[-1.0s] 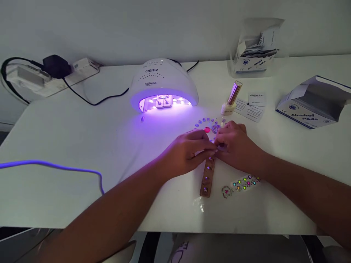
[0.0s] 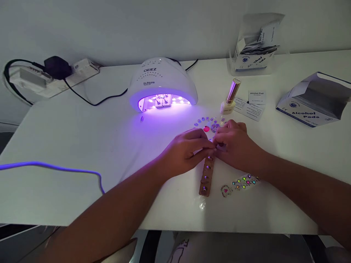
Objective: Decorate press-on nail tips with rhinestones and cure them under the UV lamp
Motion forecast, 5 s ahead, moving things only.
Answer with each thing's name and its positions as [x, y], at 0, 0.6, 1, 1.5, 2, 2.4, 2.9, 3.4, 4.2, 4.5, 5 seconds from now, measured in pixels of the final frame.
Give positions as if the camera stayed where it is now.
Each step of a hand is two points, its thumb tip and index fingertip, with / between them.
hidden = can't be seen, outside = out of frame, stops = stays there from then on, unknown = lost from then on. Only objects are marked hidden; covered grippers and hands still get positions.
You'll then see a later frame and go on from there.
left hand: [211, 149]/[215, 151] [209, 149]/[212, 150] [210, 150]/[212, 151] [202, 145]/[206, 147] [203, 158]/[209, 159] [209, 162]/[214, 162] [210, 162]/[213, 164] [212, 163]/[216, 166] [211, 162]/[213, 163] stops
right hand: [209, 150]/[213, 151] [210, 150]/[213, 151] [210, 150]/[214, 151] [211, 152]/[212, 150] [219, 164]/[222, 165] [210, 161]/[218, 165] [211, 158]/[220, 164] [211, 158]/[220, 164] [209, 159]/[216, 164] stops

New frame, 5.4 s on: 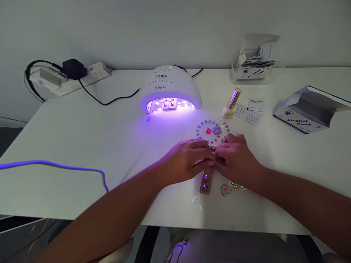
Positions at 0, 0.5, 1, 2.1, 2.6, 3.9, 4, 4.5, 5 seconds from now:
left hand: [212, 161]/[214, 163] [209, 159]/[212, 161] [207, 164]/[204, 163] [210, 171]/[209, 173] [210, 171]/[208, 173] [206, 169]/[205, 171] [204, 166]/[203, 169] [203, 183]/[207, 183] [209, 183]/[210, 186]
right hand: [211, 158]/[217, 164] [209, 160]/[213, 162] [214, 165]/[217, 167] [211, 169]/[217, 175] [211, 167]/[218, 175] [209, 169]/[212, 172] [210, 170]/[214, 172] [212, 181]/[213, 184] [209, 179]/[215, 184]

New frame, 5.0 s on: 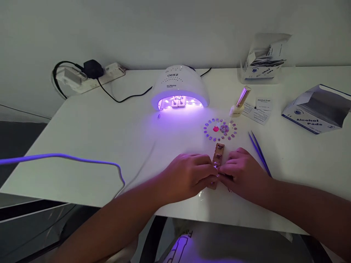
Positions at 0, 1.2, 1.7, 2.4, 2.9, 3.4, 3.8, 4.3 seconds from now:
left hand: [216, 178]/[217, 181] [216, 176]/[218, 180] [207, 176]/[210, 180] [216, 188]/[214, 188] [213, 185]/[211, 187] [214, 185]/[211, 187] [211, 185]/[207, 186] [196, 154]/[197, 152]
right hand: [216, 174]/[222, 180] [215, 173]/[223, 180] [216, 173]/[221, 178] [215, 183]/[222, 190] [215, 181]/[220, 189] [216, 181]/[221, 189] [214, 182]/[218, 188] [228, 183]/[233, 190]

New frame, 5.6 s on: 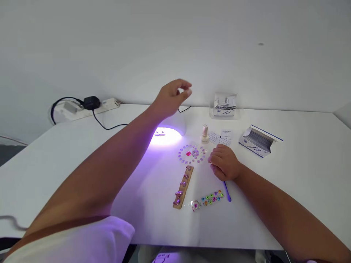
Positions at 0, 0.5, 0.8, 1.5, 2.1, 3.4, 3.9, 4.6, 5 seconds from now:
round rhinestone sticker sheet with red center gem: [189, 153] [189, 153] [189, 153] [185, 149] [178, 146] [177, 181] [176, 171] [171, 164] [163, 154]
blue tweezers with paddle end: [226, 188] [226, 188] [226, 188] [226, 188] [226, 188] [226, 188] [224, 179] [220, 180] [240, 150]
left hand: [189, 93]/[191, 91] [174, 155]/[154, 162] [183, 158]/[179, 148] [183, 158]/[183, 148] [176, 155]/[171, 132] [176, 181]/[175, 158] [173, 172]/[171, 150] [170, 164]/[165, 142] [161, 153]/[148, 131]
right hand: [213, 165]/[211, 167] [215, 161]/[212, 161] [214, 157]/[211, 154] [213, 157]/[210, 153] [212, 159]/[208, 153] [219, 174]/[214, 170] [227, 173]/[220, 174] [224, 173]/[224, 180] [229, 154]/[232, 152]

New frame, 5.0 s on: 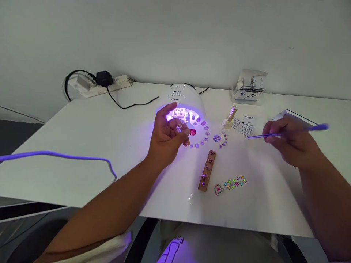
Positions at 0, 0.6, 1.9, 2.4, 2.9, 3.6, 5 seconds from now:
round rhinestone sticker sheet with red center gem: [192, 132] [205, 146] [215, 168] [213, 169] stops
blue tweezers with paddle end: [286, 132] [259, 141] [253, 181] [250, 179] [251, 176] [253, 173] [256, 171]
left hand: [190, 132]/[177, 106] [201, 145]/[198, 125] [214, 166]/[215, 157] [211, 167]/[216, 156] [212, 167]/[217, 157] [213, 167]/[217, 158] [212, 168]/[219, 159]
right hand: [267, 138]/[272, 135] [272, 134]/[252, 140] [246, 188]/[240, 187] [244, 181]/[242, 188] [244, 181]/[240, 184] [247, 178]/[241, 182] [250, 173]/[243, 179]

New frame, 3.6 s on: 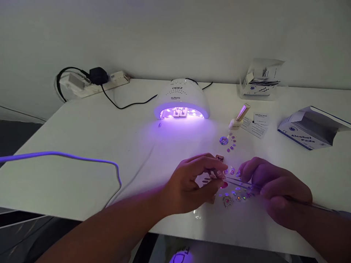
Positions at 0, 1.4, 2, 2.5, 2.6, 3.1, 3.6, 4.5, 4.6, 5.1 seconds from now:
wooden strip holding press-on nail tips: [214, 180] [214, 180] [214, 180] [214, 180] [214, 180] [214, 180] [214, 180] [216, 176] [217, 172] [234, 164]
round rhinestone sticker sheet with red center gem: [224, 185] [224, 186] [224, 186] [225, 188] [225, 188] [224, 187] [213, 167] [199, 145] stops
blue tweezers with paddle end: [280, 196] [284, 193] [285, 196] [284, 188] [285, 188] [283, 188] [284, 185] [273, 174] [277, 176] [288, 164]
left hand: [224, 182]/[230, 173] [223, 183]/[232, 175] [222, 184]/[232, 175] [223, 186]/[233, 177] [224, 186]/[234, 177] [223, 185]/[232, 174] [213, 163]/[213, 143] [213, 200]/[203, 193] [211, 195]/[203, 188] [216, 168]/[217, 158]
right hand: [274, 205]/[265, 209] [278, 199]/[267, 204] [278, 199]/[265, 206] [279, 193]/[268, 203] [280, 193]/[269, 203] [273, 188]/[258, 196] [278, 184]/[264, 191] [265, 168]/[256, 172] [268, 170]/[259, 175] [273, 157]/[265, 163]

